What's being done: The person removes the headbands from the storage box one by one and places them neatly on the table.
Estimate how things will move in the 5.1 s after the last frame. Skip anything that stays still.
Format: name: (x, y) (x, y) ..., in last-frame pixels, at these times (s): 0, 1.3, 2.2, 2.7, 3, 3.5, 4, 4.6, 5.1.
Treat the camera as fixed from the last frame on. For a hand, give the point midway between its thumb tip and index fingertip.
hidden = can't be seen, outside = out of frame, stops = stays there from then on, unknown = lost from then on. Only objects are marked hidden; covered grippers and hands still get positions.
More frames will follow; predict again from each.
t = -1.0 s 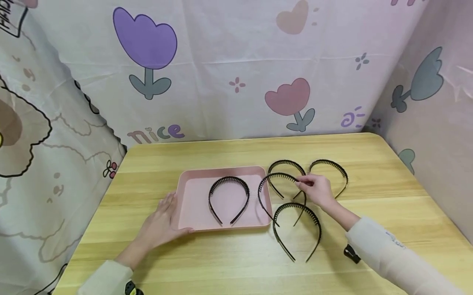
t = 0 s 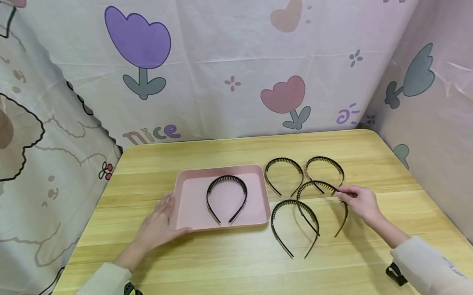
black toothed headband: (319, 183) (341, 197) (339, 200) stops
right hand: (335, 193) (358, 208) (356, 211) (353, 188) (336, 182) (315, 177) (292, 174) (267, 172) (245, 176)

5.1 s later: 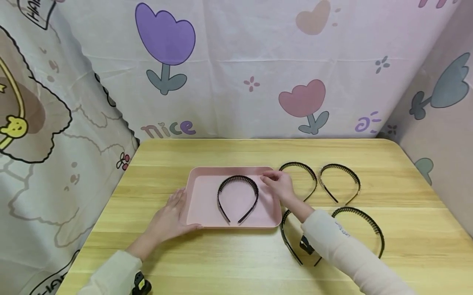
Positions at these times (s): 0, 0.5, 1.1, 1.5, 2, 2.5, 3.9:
black toothed headband: (238, 177) (238, 177) (238, 177) (237, 176) (240, 172) (254, 166) (308, 164)
right hand: (258, 177) (249, 186) (249, 187) (248, 184) (251, 180) (266, 173) (323, 174)

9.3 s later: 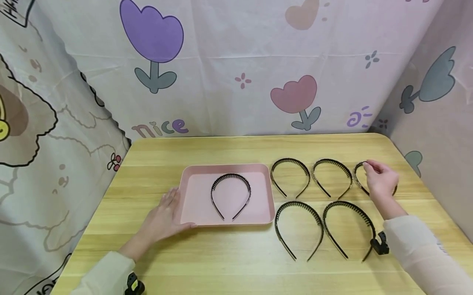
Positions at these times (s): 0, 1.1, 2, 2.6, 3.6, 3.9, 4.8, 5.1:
black toothed headband: (231, 175) (231, 175) (231, 175) (231, 175) (231, 175) (231, 175) (232, 170) (235, 167)
right hand: (365, 162) (311, 170) (275, 173) (252, 174) (243, 185) (244, 186) (245, 179) (249, 176)

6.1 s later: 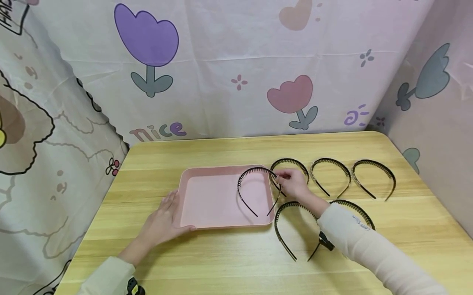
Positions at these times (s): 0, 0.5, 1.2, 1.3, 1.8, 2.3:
black toothed headband: (258, 169) (271, 171) (288, 175) (291, 175) (303, 174) (317, 176)
right hand: (273, 178) (286, 181) (304, 184) (307, 185) (321, 185) (333, 187)

